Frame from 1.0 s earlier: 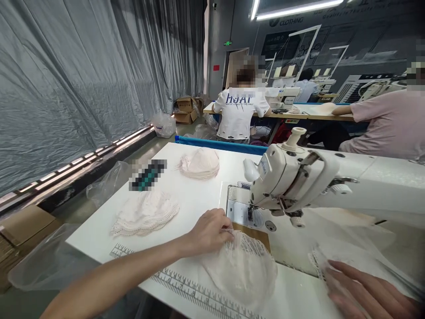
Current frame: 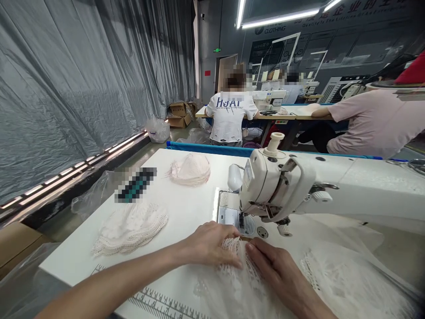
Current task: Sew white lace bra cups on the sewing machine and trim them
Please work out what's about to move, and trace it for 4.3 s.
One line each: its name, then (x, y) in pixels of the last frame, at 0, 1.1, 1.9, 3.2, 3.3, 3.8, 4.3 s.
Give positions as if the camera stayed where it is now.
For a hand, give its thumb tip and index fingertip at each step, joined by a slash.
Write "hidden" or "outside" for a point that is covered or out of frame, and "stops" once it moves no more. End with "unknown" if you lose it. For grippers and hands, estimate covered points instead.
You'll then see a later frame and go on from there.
white lace bra cup: (234, 275) (230, 274) (243, 244) (238, 233) stops
left hand: (248, 261)/(238, 248) (228, 240)/(235, 235) (248, 251)/(239, 248) (234, 244)/(237, 256) (233, 245)/(234, 258) (233, 247)/(237, 256) (240, 256)/(242, 254)
right hand: (247, 244)/(256, 265) (250, 264)/(242, 256) (252, 271)/(247, 247) (261, 260)/(247, 268) (260, 260)/(247, 267) (259, 263)/(246, 268) (254, 265)/(246, 269)

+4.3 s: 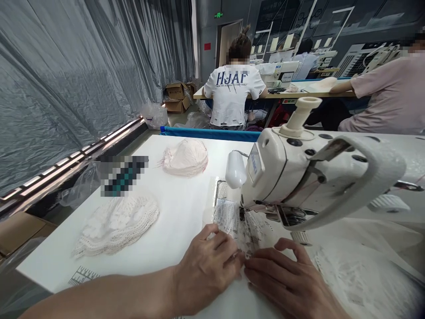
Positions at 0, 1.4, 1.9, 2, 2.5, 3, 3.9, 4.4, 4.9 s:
white lace bra cup: (238, 230) (234, 208) (236, 209) (238, 208) (227, 264) (217, 287) outside hidden hidden
left hand: (239, 258)/(242, 255) (243, 230)/(238, 236) (240, 227)/(237, 221) (242, 226)/(238, 214) (228, 278)/(223, 273) (232, 270)/(220, 263) unknown
right hand: (256, 274)/(246, 274) (259, 257)/(248, 232) (260, 247)/(253, 226) (260, 245)/(255, 226) (238, 262)/(243, 241) (240, 263)/(244, 274) outside unknown

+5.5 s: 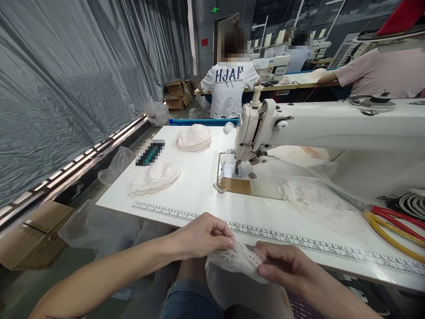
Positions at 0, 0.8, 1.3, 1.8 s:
white lace bra cup: (236, 270) (239, 268) (237, 263) (219, 224)
left hand: (242, 247)/(236, 248) (241, 247)/(238, 251) (249, 270)/(243, 252) (237, 201)/(230, 205)
right hand: (254, 264)/(264, 278) (254, 266)/(270, 280) (245, 247)/(264, 265) (234, 205)/(249, 221)

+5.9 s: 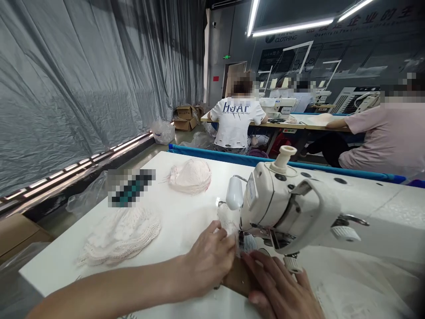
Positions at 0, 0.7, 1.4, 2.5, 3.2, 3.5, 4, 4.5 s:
white lace bra cup: (234, 232) (231, 246) (217, 244) (218, 235) (199, 269) (181, 316) hidden hidden
left hand: (236, 260)/(231, 258) (251, 285)/(237, 253) (236, 268)/(233, 275) (245, 274)/(237, 265) (216, 307)/(205, 293) outside unknown
right hand: (250, 290)/(246, 257) (252, 278)/(244, 252) (248, 305)/(242, 280) (252, 298)/(246, 264) outside/(228, 288) outside unknown

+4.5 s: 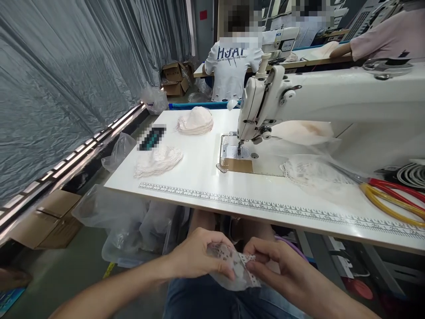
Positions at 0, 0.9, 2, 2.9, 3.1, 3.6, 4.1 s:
white lace bra cup: (234, 269) (219, 275) (218, 171) (216, 159) (214, 160) (216, 158) (218, 162)
left hand: (238, 274)/(232, 259) (219, 263)/(214, 262) (230, 162)/(228, 158) (241, 160)/(238, 159) (239, 160)/(238, 160) (236, 159)/(240, 160) (244, 163)/(242, 169)
right hand: (243, 260)/(248, 273) (229, 273)/(238, 281) (250, 162)/(238, 162) (263, 158)/(247, 159) (255, 165)/(245, 168) (261, 164)/(246, 160) (252, 161)/(240, 151)

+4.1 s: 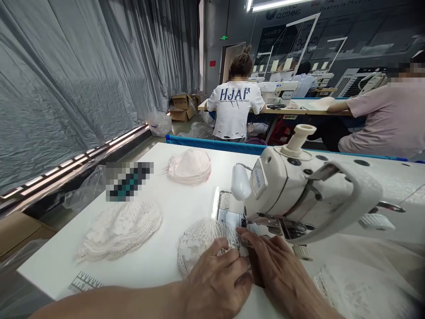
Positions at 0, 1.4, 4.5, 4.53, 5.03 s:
white lace bra cup: (207, 246) (216, 220) (251, 287) (253, 291) outside
stack of white lace pieces: (355, 292) (355, 292) (355, 292) (355, 292) outside
left hand: (249, 271)/(245, 279) (242, 236)/(244, 233) outside outside unknown
right hand: (261, 254)/(242, 231) (274, 270)/(246, 250) (341, 206)/(345, 193) (345, 215)/(347, 201) outside/(352, 300)

